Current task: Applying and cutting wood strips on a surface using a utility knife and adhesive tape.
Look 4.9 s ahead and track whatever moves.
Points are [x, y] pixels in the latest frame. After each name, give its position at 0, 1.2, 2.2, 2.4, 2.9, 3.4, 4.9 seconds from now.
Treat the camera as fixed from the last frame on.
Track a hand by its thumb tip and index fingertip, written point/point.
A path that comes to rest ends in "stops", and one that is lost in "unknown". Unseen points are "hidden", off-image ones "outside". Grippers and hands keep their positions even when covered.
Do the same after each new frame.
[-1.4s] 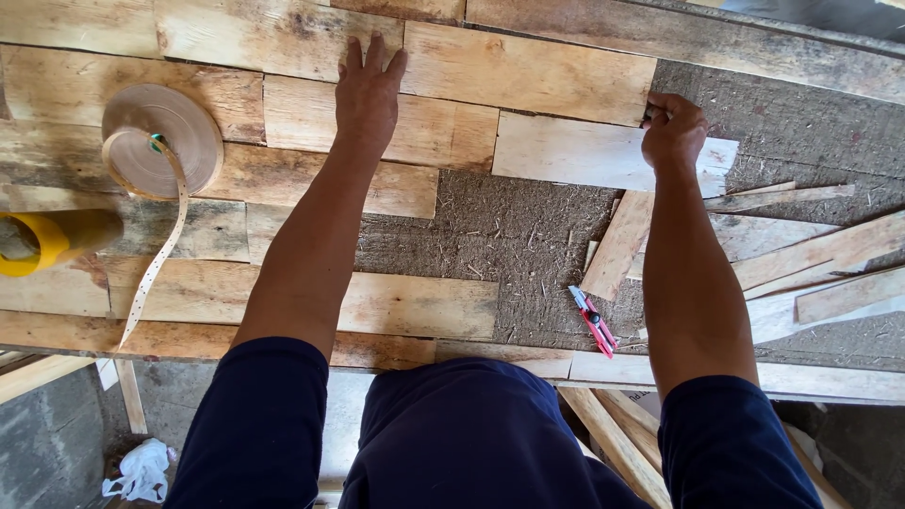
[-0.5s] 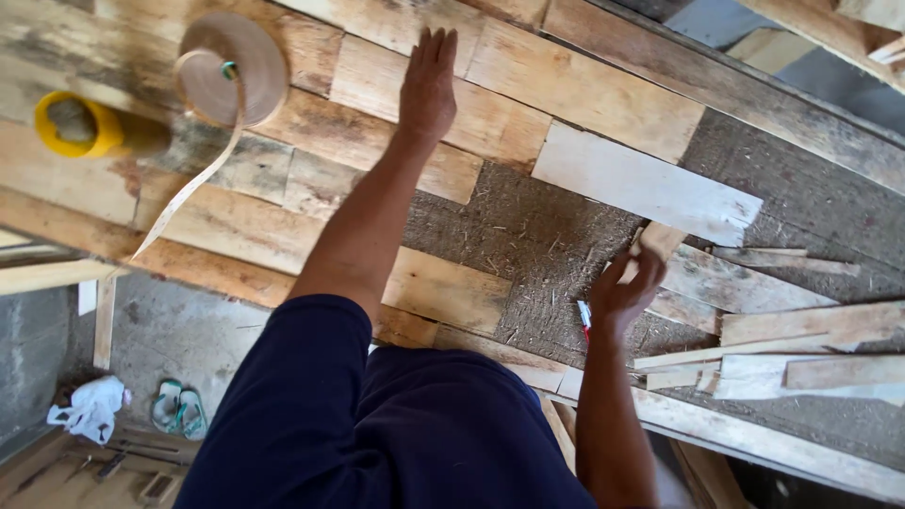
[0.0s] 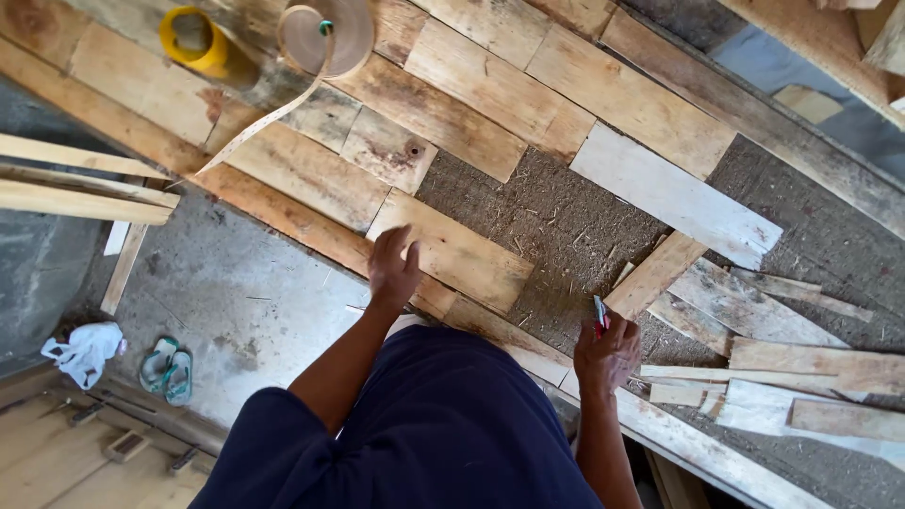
red utility knife: [601, 320] [512, 340] [112, 188] [116, 178] [174, 181] [176, 182] [478, 253]
strip of perforated brown paper tape: [235, 143] [188, 157] [254, 180] [252, 180] [241, 188] [240, 203] [209, 154]
left hand: [417, 244]/[409, 226] [212, 180]/[208, 170] [266, 182]/[267, 167] [264, 180]/[269, 159] [256, 186]/[262, 158] [258, 191]/[266, 166] [239, 161]/[220, 133]
right hand: [588, 323]/[611, 314] [539, 325]/[556, 320] [245, 203]/[238, 172] [246, 190]/[238, 163] [289, 180]/[266, 170] [276, 193]/[267, 172] [370, 179]/[374, 172]

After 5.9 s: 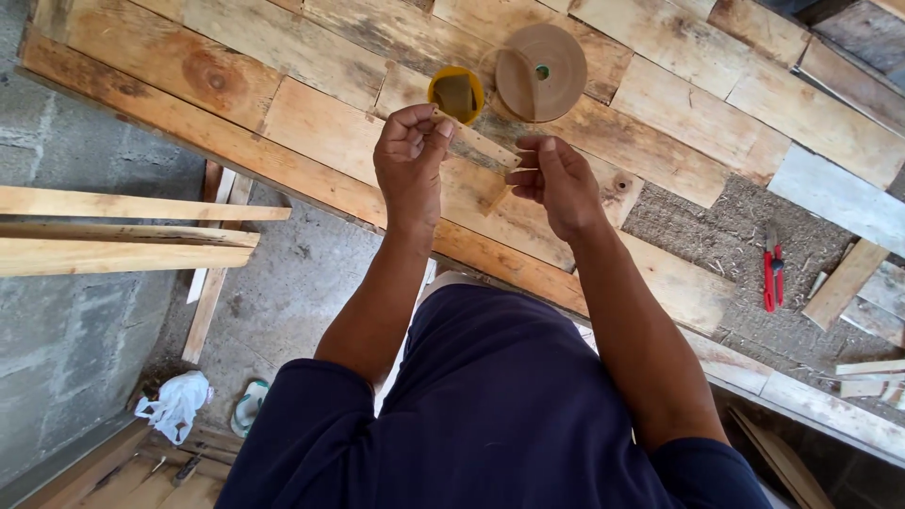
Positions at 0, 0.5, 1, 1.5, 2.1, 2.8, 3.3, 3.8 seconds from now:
strip of perforated brown paper tape: [482, 144] [475, 148] [455, 99] [450, 99] [514, 94] [452, 102] [497, 96] [456, 101]
left hand: [447, 124]/[432, 111] [452, 144]/[445, 140] [424, 86]/[412, 81] [477, 100]/[412, 102] [467, 99]/[413, 103] [471, 98]/[416, 107] [458, 95]/[422, 110] [422, 91]/[405, 71]
right hand: [545, 140]/[522, 146] [509, 159]/[500, 127] [482, 102]/[483, 111] [486, 105]/[490, 112] [524, 125]/[527, 129] [484, 111]/[487, 120] [534, 110]/[536, 116] [489, 99]/[491, 107]

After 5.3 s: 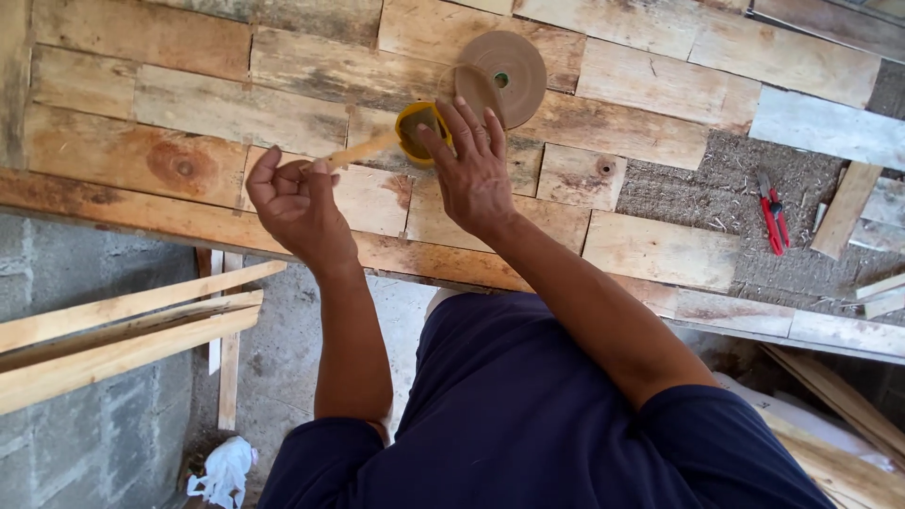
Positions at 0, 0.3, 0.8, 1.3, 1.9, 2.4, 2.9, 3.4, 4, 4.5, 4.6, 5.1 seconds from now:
strip of perforated brown paper tape: [362, 150] [450, 171] [566, 171] [676, 172] [585, 102] [509, 32] hidden hidden hidden hidden hidden hidden
left hand: [315, 163]/[276, 151] [404, 175]/[372, 154] [539, 179]/[506, 153] [678, 188]/[674, 152] [577, 114]/[572, 115] [521, 42]/[511, 48] [507, 52]/[497, 54] [509, 53]/[501, 53] [507, 52]/[502, 51] [507, 44]/[503, 45] [507, 45]/[502, 46] [481, 33]/[480, 34]
right hand: [442, 164]/[422, 126] [505, 151]/[483, 140] [605, 167]/[614, 150] [697, 167]/[710, 140] [664, 54]/[669, 40] [650, 44]/[679, 2] [643, 55]/[670, 13] [646, 50]/[672, 10] [644, 52]/[671, 11] [671, 48]/[689, 9] [684, 47]/[694, 6] [685, 45]/[698, 6]

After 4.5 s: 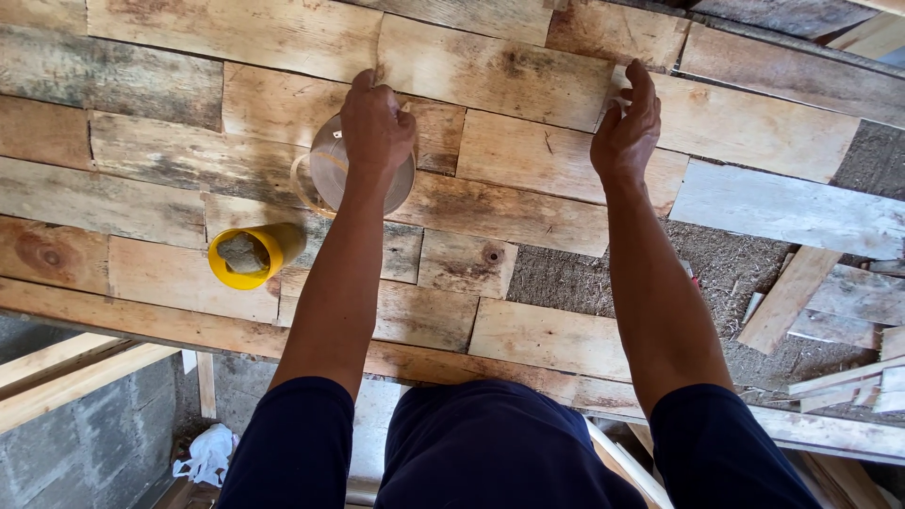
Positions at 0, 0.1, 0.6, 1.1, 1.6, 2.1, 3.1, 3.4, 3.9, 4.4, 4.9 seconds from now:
strip of perforated brown paper tape: hidden hidden hidden hidden [401, 101] [405, 104] [378, 75] [390, 94] [394, 102] hidden hidden
left hand: [399, 113]/[393, 116] [400, 114]/[392, 117] [371, 97]/[368, 100] [365, 82]/[365, 81] [396, 106]/[389, 106] [407, 107]/[390, 95] [369, 72]/[371, 75] [381, 89]/[380, 97] [384, 98]/[381, 87] [383, 91]/[381, 89] [382, 89]/[379, 86]
right hand: [615, 105]/[636, 62] [632, 105]/[641, 59] [633, 103]/[645, 61] [585, 111]/[612, 64] [596, 114]/[623, 67] [599, 114]/[623, 69] [607, 113]/[624, 69] [609, 112]/[625, 69] [607, 111]/[621, 69] [591, 117]/[602, 82] [587, 110]/[585, 84]

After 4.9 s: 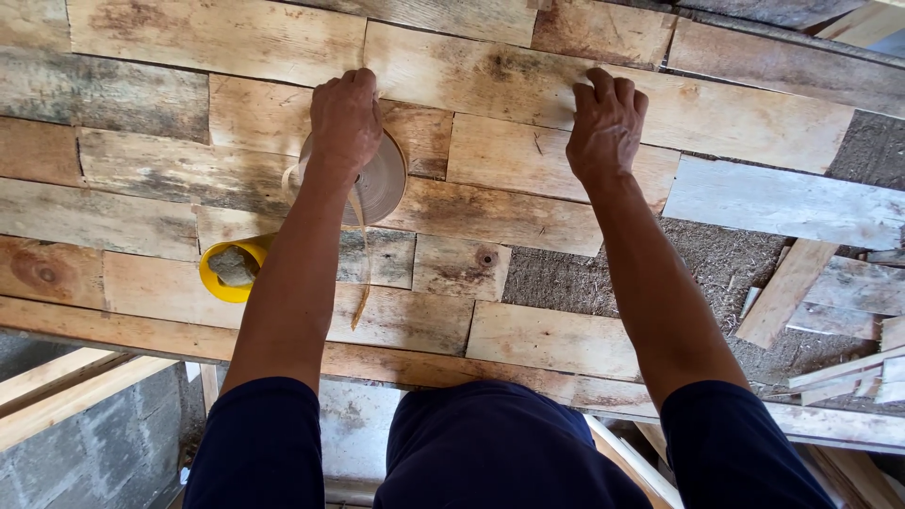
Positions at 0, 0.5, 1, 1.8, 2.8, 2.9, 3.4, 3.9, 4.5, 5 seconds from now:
left hand: [372, 97]/[369, 94] [371, 88]/[368, 88] [429, 80]/[431, 79] [528, 75]/[530, 82] stops
right hand: [581, 111]/[579, 84] [563, 97]/[536, 71] [562, 100]/[540, 71] [567, 69]/[547, 36] [548, 67]/[543, 52] [549, 66]/[541, 53] [548, 61]/[543, 46] [543, 60]/[546, 36] [542, 56]/[575, 26] [517, 61]/[569, 46]

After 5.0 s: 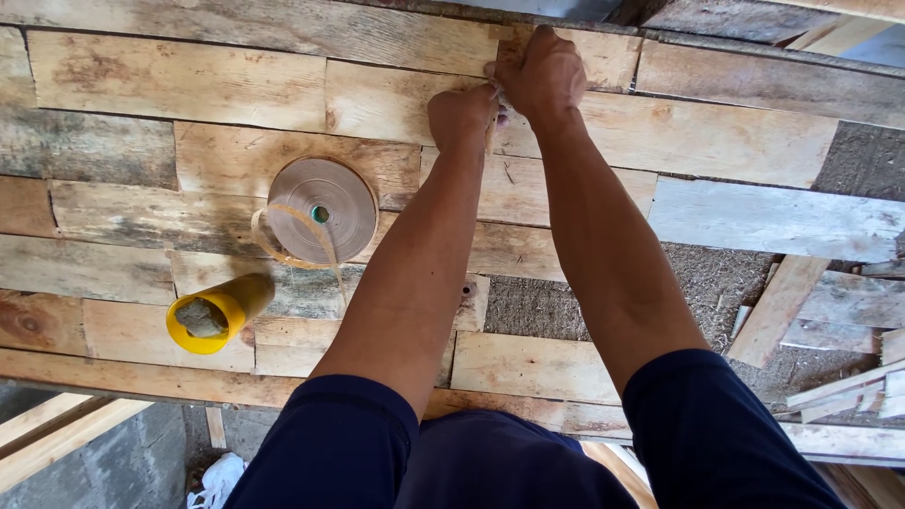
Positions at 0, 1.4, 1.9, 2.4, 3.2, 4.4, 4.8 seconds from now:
red utility knife: hidden hidden [705, 332] [705, 332] [658, 218] [534, 74] [545, 79]
right hand: [485, 74]/[538, 55] [486, 75]/[529, 57] [546, 104]/[546, 83] [767, 305]/[782, 313] [650, 215]/[660, 211] [545, 76]/[549, 66] [562, 70]/[562, 72]

